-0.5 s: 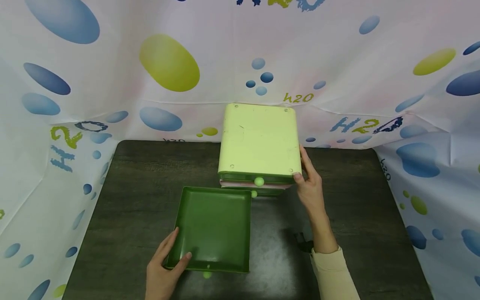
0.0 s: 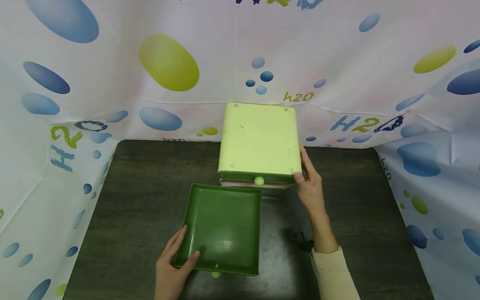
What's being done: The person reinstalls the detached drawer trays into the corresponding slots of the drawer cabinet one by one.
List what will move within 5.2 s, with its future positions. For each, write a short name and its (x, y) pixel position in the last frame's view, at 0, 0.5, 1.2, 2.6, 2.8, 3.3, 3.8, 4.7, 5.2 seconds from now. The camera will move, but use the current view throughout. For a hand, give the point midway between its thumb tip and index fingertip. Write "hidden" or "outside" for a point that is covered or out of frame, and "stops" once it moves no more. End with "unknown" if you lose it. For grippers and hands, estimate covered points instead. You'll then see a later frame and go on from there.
dark green drawer tray with knob: (222, 230) (230, 228) (241, 228) (254, 222) (255, 221) (256, 218) (257, 212) (258, 205) (258, 203)
left hand: (192, 237) (202, 239) (213, 238) (228, 233) (228, 231) (229, 228) (233, 228) (231, 223) (229, 221)

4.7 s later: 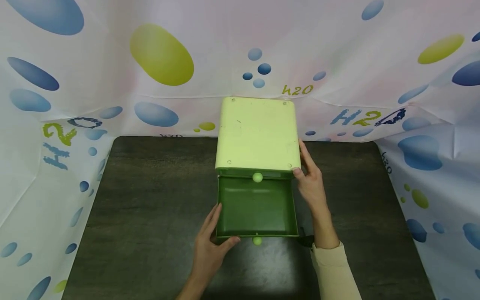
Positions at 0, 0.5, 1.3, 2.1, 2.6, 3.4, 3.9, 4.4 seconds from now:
dark green drawer tray with knob: (257, 202) (256, 200) (257, 197) (256, 195) (255, 194) (256, 192) stops
left hand: (229, 220) (227, 218) (227, 214) (225, 212) (223, 214) (224, 217) (223, 206) (224, 201)

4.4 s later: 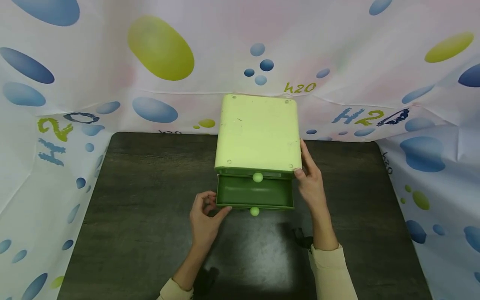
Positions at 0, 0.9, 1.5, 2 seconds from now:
left hand: (223, 201) (224, 191) (223, 185) (223, 180)

